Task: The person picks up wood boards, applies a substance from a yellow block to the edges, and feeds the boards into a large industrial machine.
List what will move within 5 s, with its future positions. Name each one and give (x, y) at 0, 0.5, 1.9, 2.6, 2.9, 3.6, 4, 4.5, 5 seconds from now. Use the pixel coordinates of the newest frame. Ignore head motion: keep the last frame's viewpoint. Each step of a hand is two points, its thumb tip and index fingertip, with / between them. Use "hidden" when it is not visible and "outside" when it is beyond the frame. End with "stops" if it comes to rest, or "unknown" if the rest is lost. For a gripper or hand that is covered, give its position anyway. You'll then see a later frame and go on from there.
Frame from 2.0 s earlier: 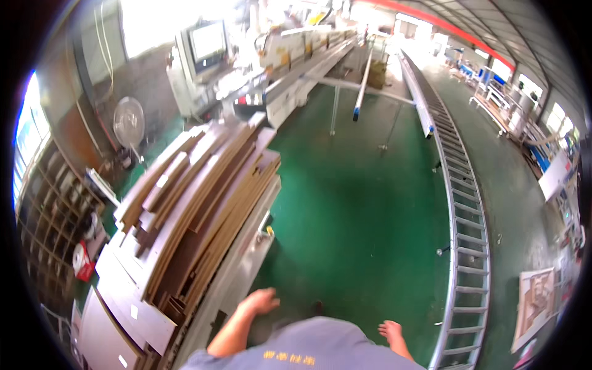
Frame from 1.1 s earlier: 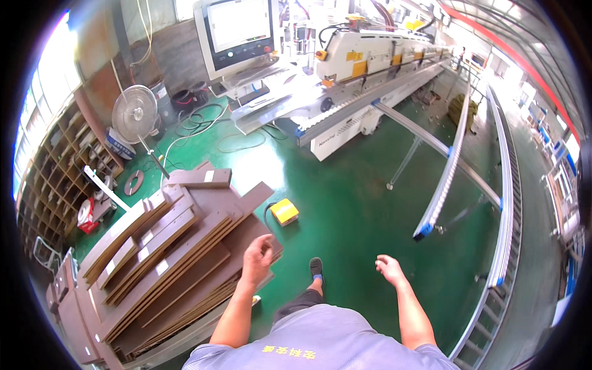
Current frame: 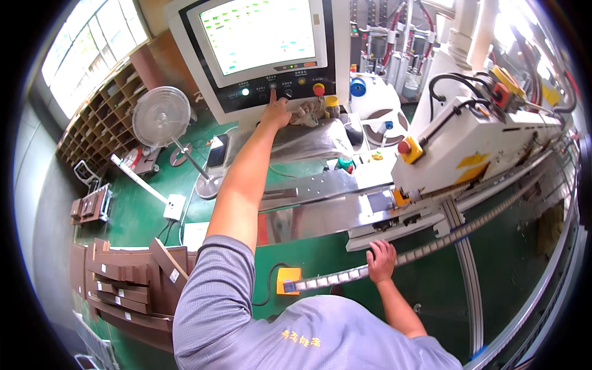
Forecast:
short brown wood board: (115, 270) (115, 270) (145, 273) (294, 183) (305, 190) (304, 204) (306, 205) (302, 191) (312, 211)
flat dark metal scraper: hidden hidden (330, 245) (333, 224) (321, 207) (327, 214) (332, 222) (325, 229) (344, 232)
left hand: (288, 113)/(286, 100) (293, 139)/(289, 125) (132, 268)/(112, 273) (281, 195)/(289, 171) (303, 206)/(302, 188) (318, 212)/(311, 202) (320, 215)/(313, 204) (318, 217)/(291, 183) (333, 223)/(327, 213)
right hand: (369, 253)/(374, 244) (368, 253)/(370, 245) (330, 215)/(327, 219) (328, 224)/(327, 205) (319, 211)/(319, 187) (322, 216)/(326, 190) (326, 223)/(334, 200) (313, 229)/(329, 200) (343, 229)/(345, 203)

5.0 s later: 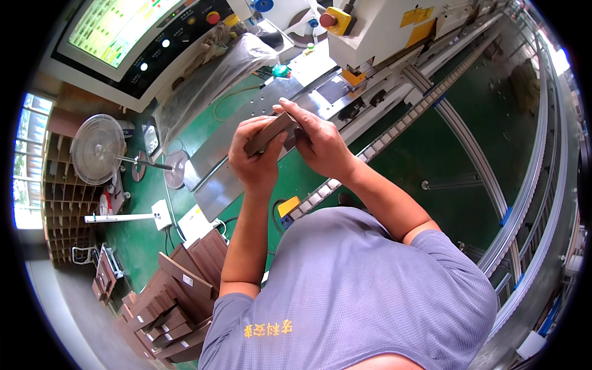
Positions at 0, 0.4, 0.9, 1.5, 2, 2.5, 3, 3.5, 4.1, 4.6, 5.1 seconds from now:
short brown wood board: (269, 135) (285, 133) (259, 136) (209, 207) (261, 166) (246, 160) (239, 177) (271, 178) (293, 126) (316, 95) (315, 77)
flat dark metal scraper: (302, 135) (317, 134) (331, 125) (281, 200) (306, 162) (282, 174) (265, 168) (342, 164) (390, 162) (407, 174) (405, 177)
left hand: (283, 131)/(268, 123) (302, 130)/(285, 121) (211, 133)/(206, 129) (143, 223)/(149, 208) (224, 176)/(227, 174) (271, 173)/(251, 148) (253, 172)/(234, 163) (293, 187)/(266, 167) (286, 150)/(272, 126) (322, 103)/(314, 89) (332, 92)/(310, 70)
right hand: (301, 133)/(283, 101) (314, 137)/(303, 103) (321, 133)/(322, 107) (280, 216)/(266, 175) (290, 183)/(290, 139) (269, 195)/(276, 142) (260, 166)/(237, 142) (279, 169)/(261, 145) (384, 149)/(384, 134) (403, 165)/(403, 155) (400, 162)/(397, 154)

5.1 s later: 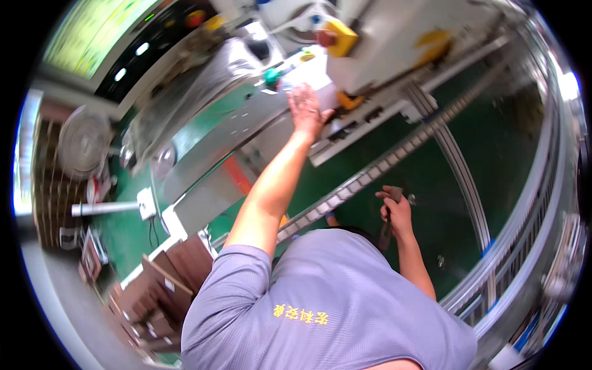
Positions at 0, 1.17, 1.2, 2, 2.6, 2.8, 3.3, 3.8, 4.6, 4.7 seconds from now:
short brown wood board with label: (167, 280) (126, 290) (127, 284) (228, 165) (277, 192) (283, 192) (272, 216) (267, 207) (265, 142) (268, 139)
flat dark metal scraper: (389, 215) (281, 210) (280, 209) (257, 184) (317, 230) (311, 194) (330, 212) (318, 214) (355, 215) (358, 215)
left hand: (329, 111)/(308, 84) (106, 299)/(93, 274) (106, 294)/(94, 266) (233, 179)/(220, 167) (294, 234)/(286, 209) (223, 231)/(228, 176) (158, 240)/(173, 174) (182, 205)/(191, 186) (242, 179)/(234, 160) (253, 168)/(245, 148)
right hand: (387, 199)/(386, 189) (271, 214)/(266, 200) (271, 213)/(265, 198) (261, 183)/(236, 159) (296, 181)/(286, 192) (317, 218)/(299, 197) (342, 236)/(308, 211) (318, 236)/(292, 203) (345, 214)/(338, 204) (349, 216)/(343, 207)

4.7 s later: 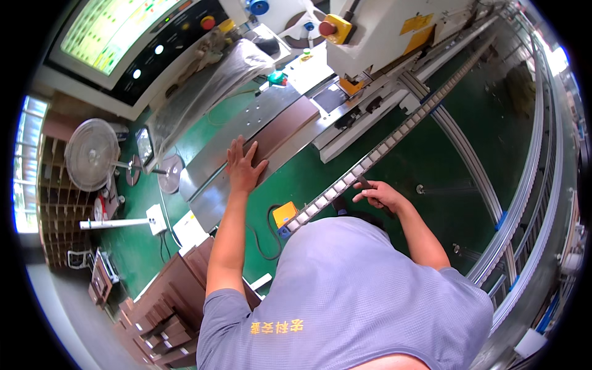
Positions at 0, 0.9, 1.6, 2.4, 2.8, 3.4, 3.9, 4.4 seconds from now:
short brown wood board with label: (277, 134) (322, 76) hidden hidden hidden hidden hidden hidden
long narrow brown wood board: (178, 351) hidden (191, 357) outside outside outside outside outside
flat dark metal scraper: (372, 191) (402, 194) (299, 190) (261, 241) (262, 271) outside outside (157, 363)
left hand: (265, 162)/(255, 143) (338, 96)/(317, 74) (214, 317)/(211, 336) (273, 326)/(270, 343) (288, 340)/(273, 352) outside outside outside
right hand: (364, 193)/(356, 187) (395, 194)/(387, 188) (294, 194)/(285, 194) (262, 249)/(258, 252) (265, 277)/(262, 281) outside outside outside/(148, 363)

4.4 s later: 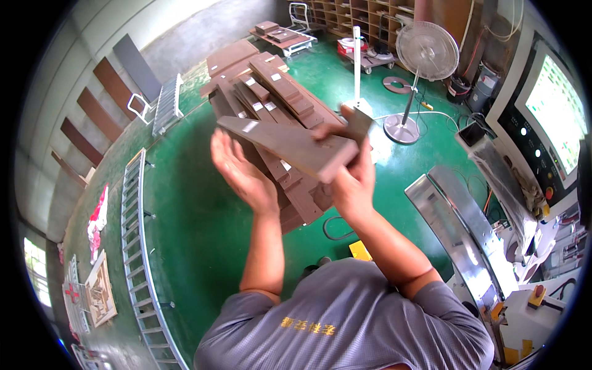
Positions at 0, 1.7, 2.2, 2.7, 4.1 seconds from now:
long narrow brown wood board: (287, 145) (442, 222) (443, 190) (442, 151) (426, 232)
flat dark metal scraper: (357, 129) hidden (441, 337) (472, 295) (431, 247)
left hand: (228, 161)/(232, 133) (338, 42)/(346, 45) unknown
right hand: (322, 160)/(345, 109) outside (461, 328)/(458, 326) (479, 289)/(481, 280) (422, 251)/(441, 227)

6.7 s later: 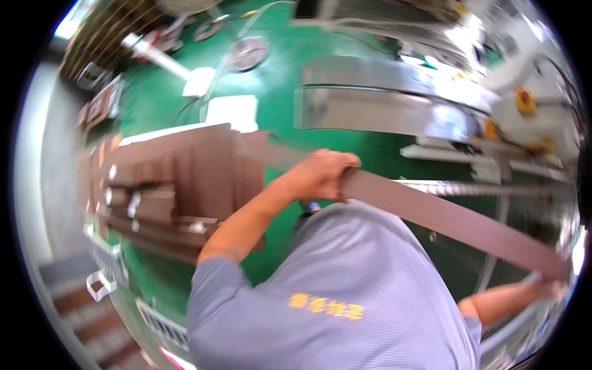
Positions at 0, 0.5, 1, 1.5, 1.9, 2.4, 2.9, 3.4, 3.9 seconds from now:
long narrow brown wood board: (388, 196) (372, 134) (374, 103) (382, 99) (398, 98) (433, 106) (454, 111) hidden hidden
flat dark metal scraper: hidden (445, 170) (395, 118) (431, 120) (453, 126) (365, 117) (423, 129) (432, 127) (352, 140)
left hand: (344, 200)/(354, 167) (246, 140)/(246, 115) (280, 115)/(276, 89) (282, 108)/(282, 90) (287, 103)/(292, 89) (345, 103)/(349, 87) (231, 145)/(229, 141) (185, 242)/(182, 249) (208, 225)/(196, 246)
right hand: (569, 263)/(569, 250) (462, 154)/(457, 159) (394, 111)/(415, 117) (431, 107)/(449, 120) (452, 111)/(455, 114) (363, 107)/(386, 107) (425, 110)/(417, 112) (442, 107)/(433, 107) (338, 130)/(332, 126)

